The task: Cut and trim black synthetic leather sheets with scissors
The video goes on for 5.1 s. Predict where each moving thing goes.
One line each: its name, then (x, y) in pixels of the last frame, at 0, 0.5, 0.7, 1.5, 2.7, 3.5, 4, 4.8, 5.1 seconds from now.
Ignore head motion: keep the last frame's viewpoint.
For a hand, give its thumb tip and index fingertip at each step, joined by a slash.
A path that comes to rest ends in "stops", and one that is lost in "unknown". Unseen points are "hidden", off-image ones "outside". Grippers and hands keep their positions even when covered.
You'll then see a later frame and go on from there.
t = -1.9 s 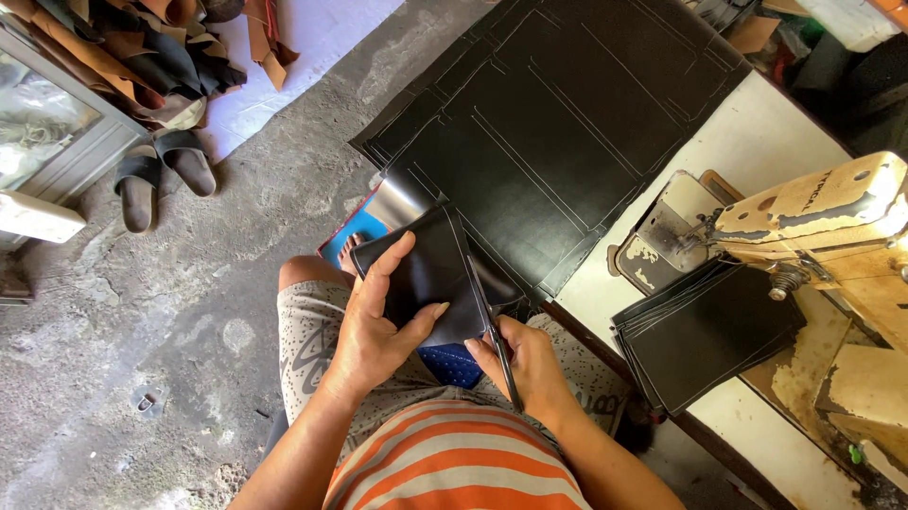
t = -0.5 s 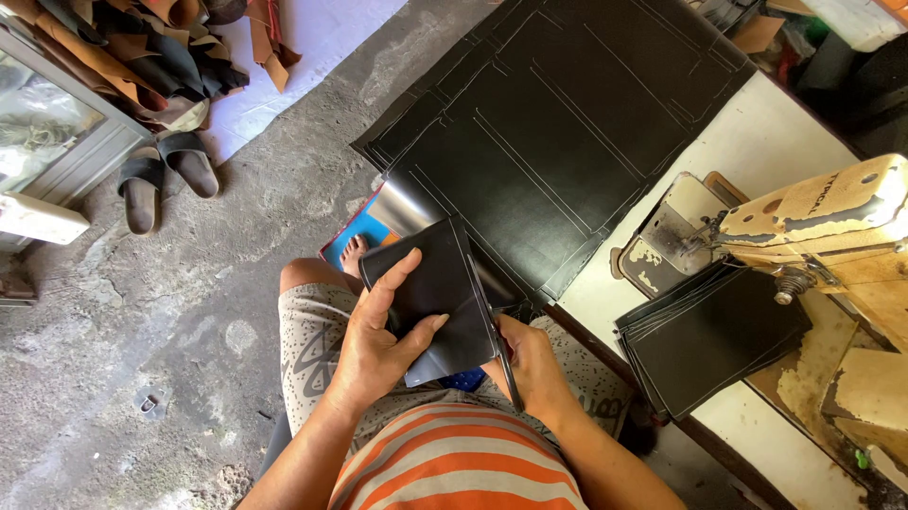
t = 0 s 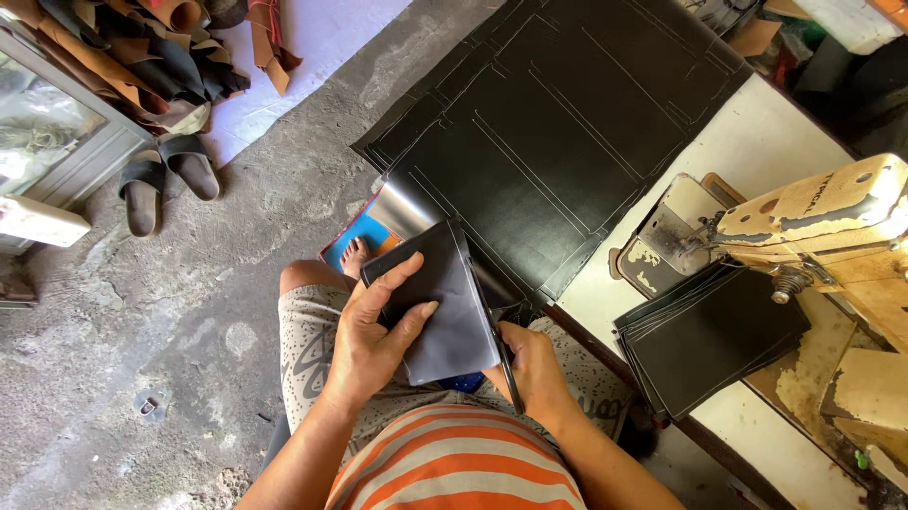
small black leather panel: (433, 303) (432, 305) (433, 304) (436, 301) (444, 314) (445, 318) (447, 326) stops
black-handled scissors: (501, 348) (499, 343) (499, 343) (502, 347) (498, 346) (494, 339) (496, 342) (497, 328) (497, 332)
left hand: (431, 307)/(415, 258) (438, 325)/(421, 261) (441, 326)/(425, 263) (425, 308)/(422, 260) (437, 330)/(430, 273) (437, 324)/(437, 273) (441, 328)/(438, 272) (441, 339)/(443, 287) (441, 342)/(444, 288)
right hand: (469, 349)/(476, 354) (471, 347)/(465, 344) (482, 349)/(470, 346) (480, 353)/(496, 366) (472, 353)/(489, 367) (462, 349)/(473, 358) (463, 353)/(473, 358) (467, 339)/(475, 340) (473, 343)/(485, 353)

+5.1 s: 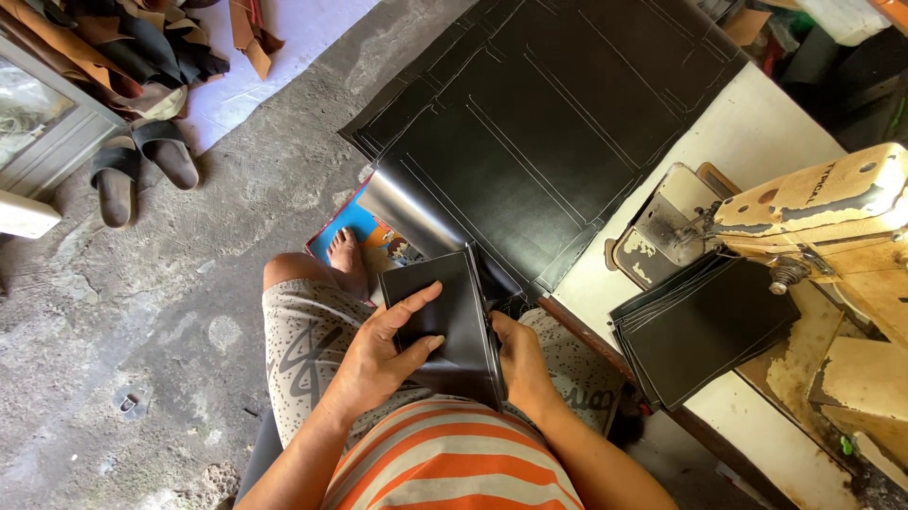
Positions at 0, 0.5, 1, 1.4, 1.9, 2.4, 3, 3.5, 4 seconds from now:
small black leather panel: (443, 324) (406, 313) (393, 342) (392, 346) (450, 360) (670, 378) (718, 344) stops
black-handled scissors: (491, 326) (484, 341) (479, 351) (482, 358) (537, 344) (853, 428) (833, 442) (832, 421) (839, 441)
left hand: (435, 337)/(437, 282) (403, 327)/(413, 303) (387, 349)/(407, 330) (385, 351)/(404, 332) (437, 367)/(471, 331) (602, 378)/(625, 342) (675, 336)/(699, 330) (693, 359)/(717, 318) (689, 338)/(702, 309)
right hand: (467, 337)/(478, 346) (461, 357)/(468, 356) (465, 378)/(472, 367) (466, 380)/(482, 376) (477, 370)/(464, 351) (739, 379)/(749, 379) (778, 458)/(809, 475) (771, 430)/(800, 444) (843, 500)/outside

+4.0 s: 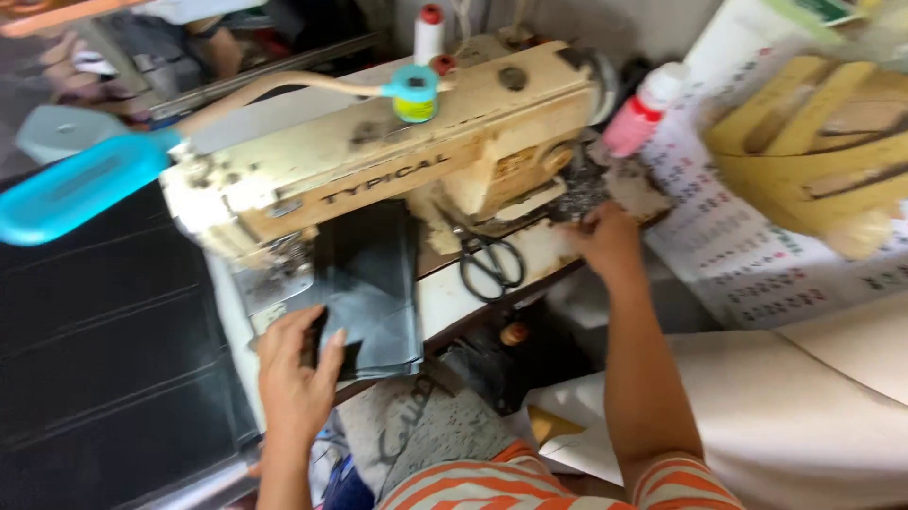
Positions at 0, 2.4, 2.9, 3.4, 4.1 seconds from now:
cigarette: (583, 227) hidden hidden (458, 396) (568, 221)

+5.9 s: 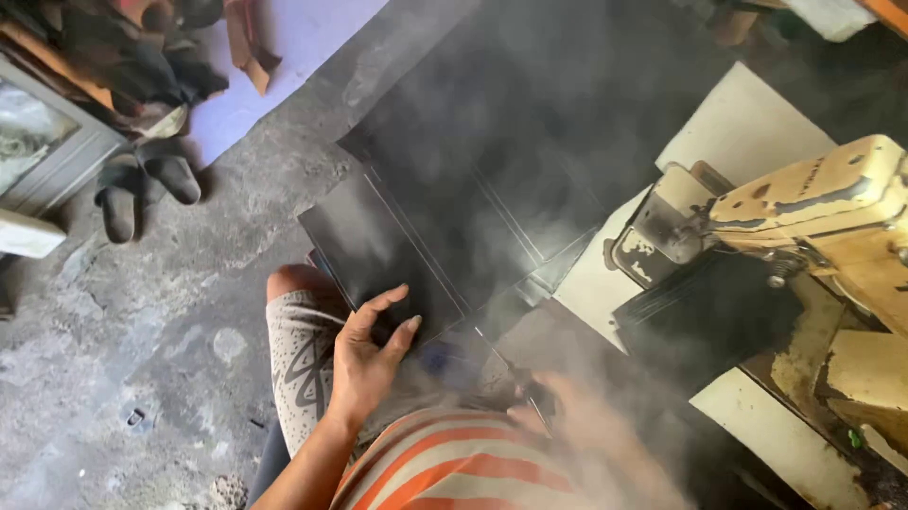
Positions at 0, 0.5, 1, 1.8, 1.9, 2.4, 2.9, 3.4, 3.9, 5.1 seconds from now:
black-handled scissors: (522, 382) (492, 368) (491, 367) (488, 366) (487, 366) (476, 358) (475, 356) (464, 347) (463, 345) (456, 338)
large marked black leather sheet: (518, 170) (505, 179) (506, 179) (503, 178) (501, 178) (503, 180) (499, 180) (498, 181) (495, 182) (493, 188)
left hand: (416, 324)/(406, 292) (410, 332)/(397, 298) (409, 330)/(399, 301) (412, 337)/(401, 311) (412, 338)/(405, 316) (415, 343)/(407, 321) (413, 345)/(407, 322) (414, 348)/(407, 325) (405, 346)/(394, 309) (386, 335)/(384, 302)
right hand: (514, 409)/(525, 387) (473, 386)/(484, 380) (473, 384)/(488, 383) (477, 381)/(518, 393) (477, 382)/(521, 393) (461, 376)/(492, 385) (466, 373)/(507, 391) (451, 361)/(485, 378) (446, 358)/(464, 366) (451, 361)/(450, 354)

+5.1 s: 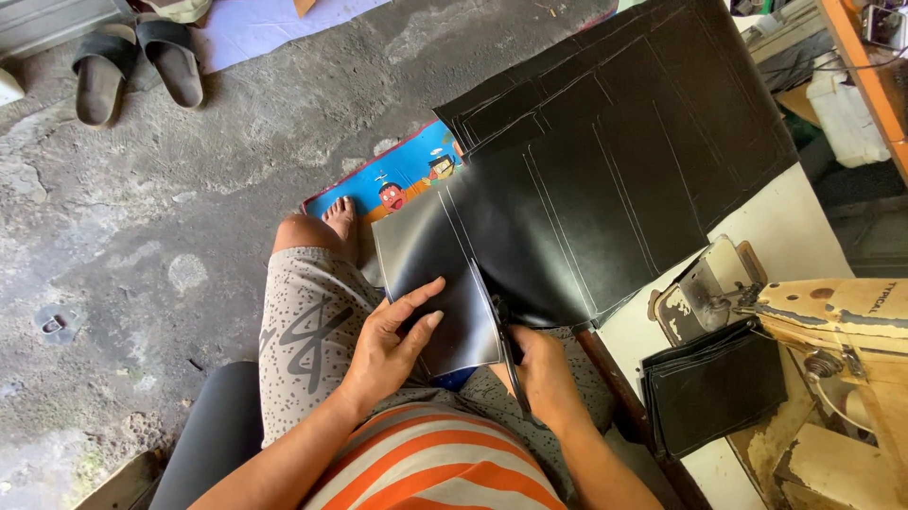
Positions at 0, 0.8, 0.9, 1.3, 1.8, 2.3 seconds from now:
black-handled scissors: (504, 340) (498, 319) (498, 319) (491, 305) (485, 285) (485, 286)
left hand: (438, 319)/(441, 285) (428, 312)/(426, 266) (431, 309)/(426, 259) (432, 313)/(422, 259) (430, 314)/(416, 255) (428, 314)/(412, 251)
right hand: (487, 360)/(485, 353) (483, 345)/(494, 348) (476, 335)/(486, 337) (465, 314)/(476, 315) (458, 301)/(473, 300) (458, 302)/(475, 306)

